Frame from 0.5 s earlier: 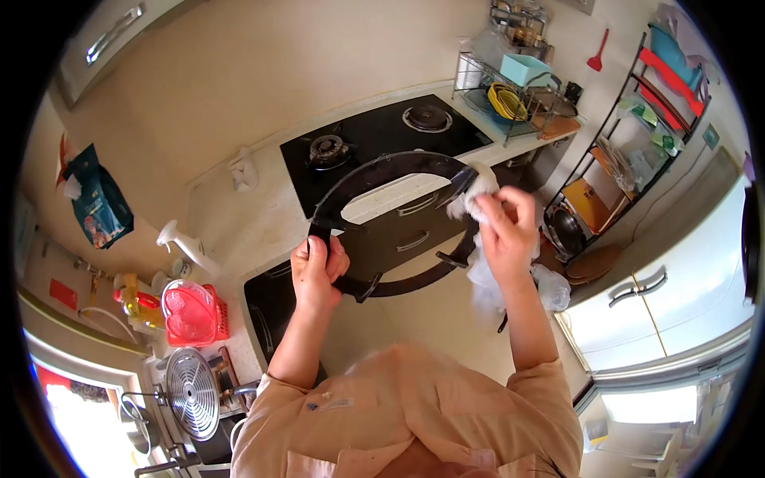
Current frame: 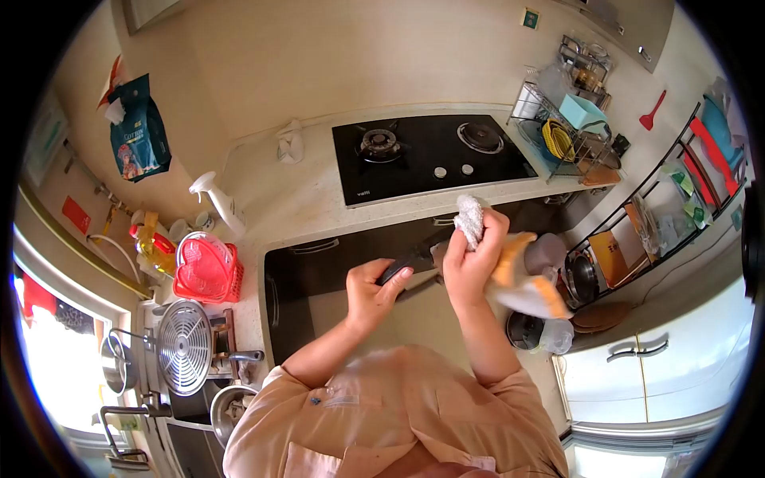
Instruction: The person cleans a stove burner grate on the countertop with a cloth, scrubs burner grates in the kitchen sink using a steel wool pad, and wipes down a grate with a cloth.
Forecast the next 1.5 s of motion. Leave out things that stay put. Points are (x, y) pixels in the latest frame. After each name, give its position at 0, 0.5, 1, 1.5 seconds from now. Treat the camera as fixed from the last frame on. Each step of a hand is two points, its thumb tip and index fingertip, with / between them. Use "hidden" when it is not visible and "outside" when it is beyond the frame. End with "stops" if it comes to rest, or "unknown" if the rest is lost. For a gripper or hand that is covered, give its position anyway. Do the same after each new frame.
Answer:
white cleaning cloth: (504, 263) (464, 218) (524, 240) (467, 248)
left hand: (412, 269)/(398, 274) (402, 276)/(390, 277) (390, 253)/(386, 269) (381, 245)/(386, 261)
right hand: (467, 226)/(479, 209) (468, 212)/(477, 200) (579, 235)/(589, 225) (472, 252)/(474, 238)

